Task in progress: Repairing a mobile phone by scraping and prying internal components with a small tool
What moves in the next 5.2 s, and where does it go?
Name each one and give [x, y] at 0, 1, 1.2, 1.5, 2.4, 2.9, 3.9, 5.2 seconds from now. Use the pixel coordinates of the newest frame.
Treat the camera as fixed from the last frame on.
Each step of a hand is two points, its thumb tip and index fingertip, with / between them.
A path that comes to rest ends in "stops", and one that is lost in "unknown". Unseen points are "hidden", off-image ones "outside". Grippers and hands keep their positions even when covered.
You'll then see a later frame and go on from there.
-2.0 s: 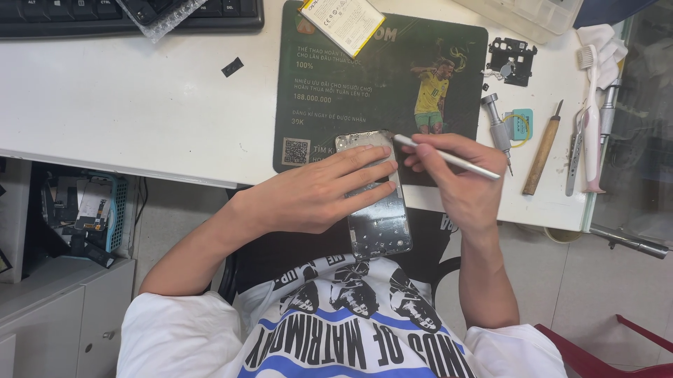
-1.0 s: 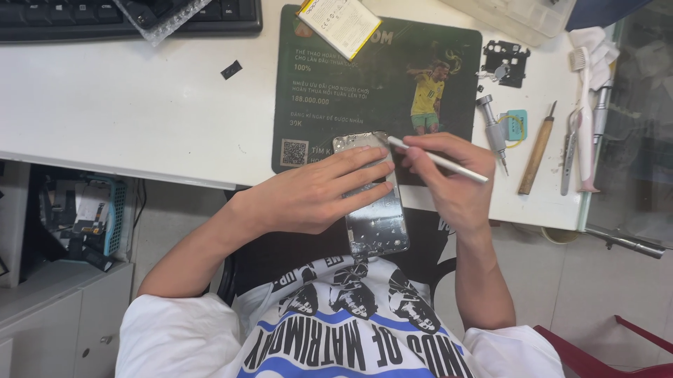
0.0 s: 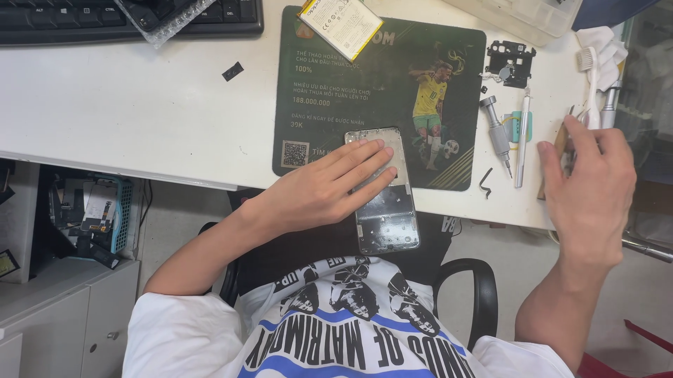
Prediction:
wooden-handled scraper: [558, 147] [452, 176] [440, 179] [432, 179] [435, 176] [427, 177] [451, 156] [437, 156]
left hand: [365, 176]/[391, 171] [362, 181]/[388, 173] [362, 181]/[388, 173] [363, 181]/[387, 173] [360, 180]/[386, 173] [360, 181]/[387, 172] [353, 179]/[385, 174] [351, 180]/[386, 174]
right hand: [548, 147]/[567, 120] [423, 156]/[425, 144] [418, 156]/[419, 145] [413, 158]/[416, 144] [412, 153]/[412, 142] [407, 152]/[408, 142] [419, 145]/[417, 132] [405, 143]/[401, 133]

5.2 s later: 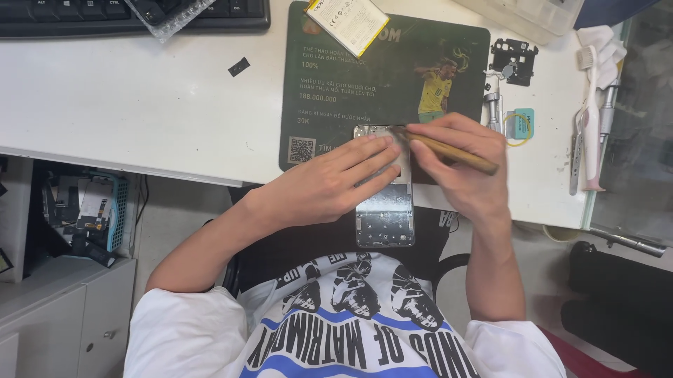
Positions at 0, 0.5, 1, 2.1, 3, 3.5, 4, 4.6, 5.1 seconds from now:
wooden-handled scraper: [446, 150] [430, 152] [434, 148] [428, 149] [421, 150] [418, 155] [407, 157] [421, 154] [421, 155]
right hand: [413, 138]/[409, 128] [399, 139]/[394, 127] [400, 136]/[395, 126] [394, 136]/[387, 125] [388, 136]/[381, 125] [385, 140]/[380, 130] [376, 141]/[371, 129] [389, 138]/[381, 126] [389, 141]/[382, 129]

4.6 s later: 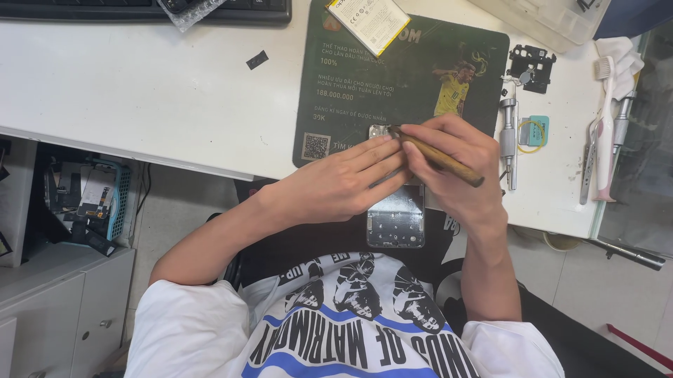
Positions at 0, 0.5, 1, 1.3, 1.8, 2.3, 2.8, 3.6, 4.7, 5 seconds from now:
wooden-handled scraper: [437, 156] [438, 158] [441, 158] [451, 158] [456, 159] [435, 158] [426, 158] [431, 152] stops
right hand: [406, 140]/[399, 127] [406, 142]/[399, 130] [405, 140]/[402, 128] [421, 140]/[414, 128] [425, 141]/[420, 131] [406, 140]/[398, 132] [394, 143]/[387, 129] [398, 140]/[389, 129] stops

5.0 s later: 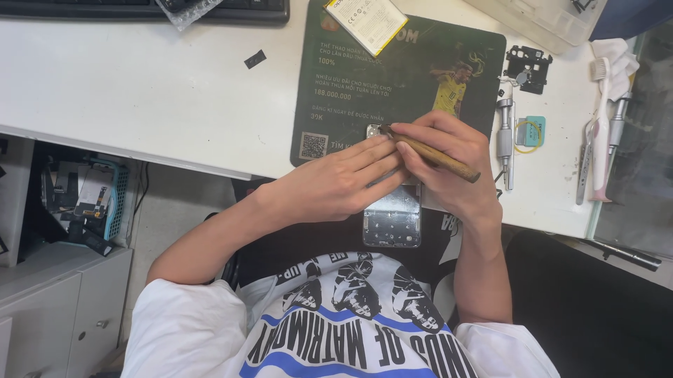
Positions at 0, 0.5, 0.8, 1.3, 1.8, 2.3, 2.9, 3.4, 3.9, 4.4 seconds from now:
metal phone frame: [393, 187] [393, 187] [393, 186] [392, 187] [391, 190] [404, 209] [396, 165] [361, 156] stops
wooden-handled scraper: [430, 153] [429, 148] [424, 142] [425, 141] [428, 142] [480, 165] [506, 171] [491, 179] [444, 170] [439, 170]
left hand: [369, 178]/[412, 172] [366, 178]/[410, 172] [364, 179]/[410, 171] [363, 180]/[410, 173] [362, 182]/[408, 176] [401, 212]/[427, 202] [425, 233]/[419, 148] [383, 183]/[389, 136] [387, 185]/[391, 139] [389, 183]/[392, 138]
right hand: [399, 139]/[391, 127] [398, 139]/[385, 126] [393, 139]/[376, 125] [393, 140]/[379, 123] [395, 142]/[381, 126] [440, 143]/[426, 129] [460, 148]/[462, 135] [468, 153]/[470, 142] [434, 160]/[438, 144] [430, 160]/[433, 146]

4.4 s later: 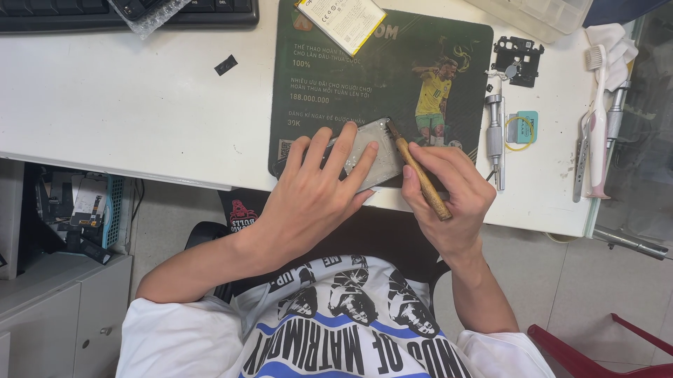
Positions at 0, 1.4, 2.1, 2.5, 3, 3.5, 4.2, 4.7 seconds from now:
wooden-handled scraper: [421, 174] [414, 171] [426, 164] [416, 169] [435, 156] [437, 155] [436, 148] [418, 169]
left hand: [371, 189]/[370, 143] [372, 188]/[372, 144] [368, 190]/[372, 146] [372, 188]/[372, 145] [366, 188]/[369, 147] [358, 187]/[369, 144] stops
right hand: [410, 164]/[413, 149] [406, 158]/[407, 145] [409, 152]/[409, 136] [403, 158]/[405, 143] [413, 149]/[411, 135] [415, 148]/[410, 133] [413, 143]/[408, 128] [406, 159]/[407, 143]

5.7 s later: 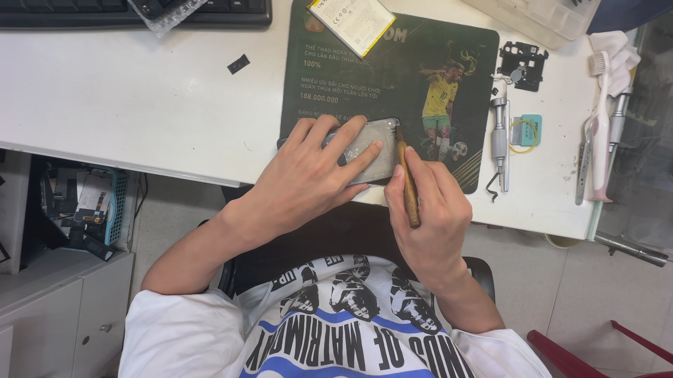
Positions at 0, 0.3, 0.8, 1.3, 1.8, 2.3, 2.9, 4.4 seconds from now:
metal phone frame: [342, 156] [341, 155] [342, 155] [342, 155] [366, 188] stops
wooden-handled scraper: [407, 176] [405, 175] [403, 173] [408, 190] [441, 176] [429, 181] [422, 182] [433, 168]
left hand: [362, 182]/[374, 143] [361, 182]/[374, 142] [366, 181]/[375, 143] [361, 181]/[375, 143] [380, 213]/[375, 153] [391, 212]/[370, 166] [390, 211]/[371, 167] [390, 213]/[366, 177]
right hand: [402, 170]/[406, 152] [399, 168]/[404, 149] [399, 163]/[404, 146] [405, 178]/[410, 161] [425, 167]/[428, 156] [419, 172]/[426, 166] [411, 169]/[416, 169] [416, 159]/[419, 157]

